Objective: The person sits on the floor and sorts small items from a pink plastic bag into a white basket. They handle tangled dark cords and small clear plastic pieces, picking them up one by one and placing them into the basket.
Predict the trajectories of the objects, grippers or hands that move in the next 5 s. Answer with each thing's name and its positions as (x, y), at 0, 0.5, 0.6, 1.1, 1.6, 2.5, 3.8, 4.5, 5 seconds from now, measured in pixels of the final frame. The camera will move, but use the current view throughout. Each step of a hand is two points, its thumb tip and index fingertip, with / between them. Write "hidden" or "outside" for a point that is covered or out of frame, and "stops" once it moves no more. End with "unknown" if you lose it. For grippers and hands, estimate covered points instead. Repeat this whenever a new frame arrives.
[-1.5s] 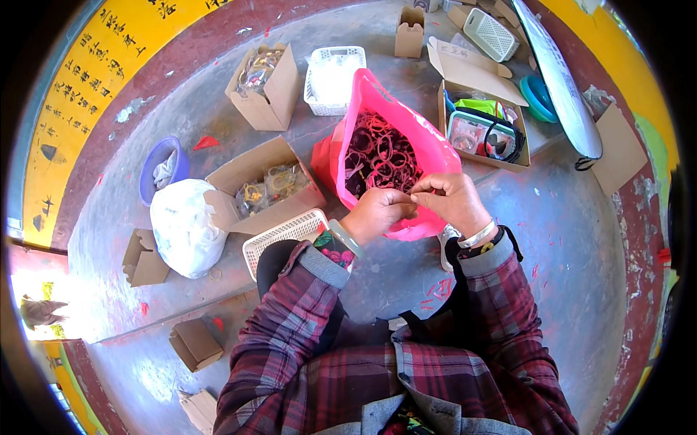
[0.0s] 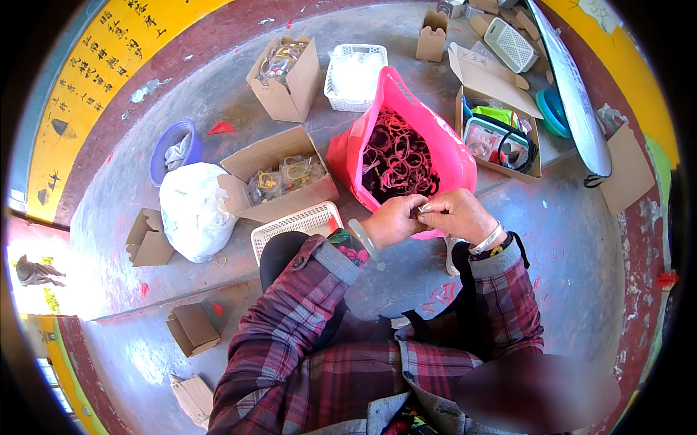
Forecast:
small clear plastic pouch: (419, 211) (422, 202) (422, 202) (413, 185) (389, 183) (351, 150) (356, 152) (368, 155) (399, 182)
cord bracelet with green charm: hidden hidden hidden hidden hidden hidden hidden (407, 151) (419, 168)
left hand: (429, 225)/(431, 212) (423, 211)/(428, 197) (419, 213)/(425, 201) (414, 194)/(417, 184) (387, 182)/(396, 178) (333, 151)/(345, 143) (344, 151)/(358, 145) (357, 153)/(371, 150) (398, 180)/(411, 179)
right hand: (426, 220)/(427, 219) (430, 205)/(425, 201) (431, 206)/(424, 202) (424, 195)/(421, 186) (406, 207)/(395, 181) (386, 173)/(379, 166) (395, 179)/(397, 183) (420, 144)/(415, 142) (428, 158)/(422, 157)

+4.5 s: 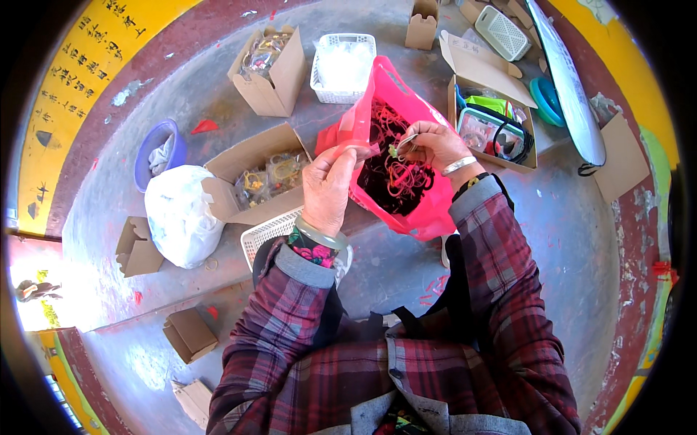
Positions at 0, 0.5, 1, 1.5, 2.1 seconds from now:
small clear plastic pouch: (362, 153) (396, 183) stops
cord bracelet with green charm: (402, 146) (417, 166) (414, 163) (424, 159) (410, 179)
left hand: (349, 153)/(364, 148) (394, 180)/(408, 178) (391, 173)/(403, 173) (391, 176)/(399, 176) (396, 181)/(400, 178)
right hand: (415, 138)/(410, 137) (425, 155)/(420, 154) (411, 168)/(408, 160) (426, 163)/(424, 152) (419, 181)/(416, 173)

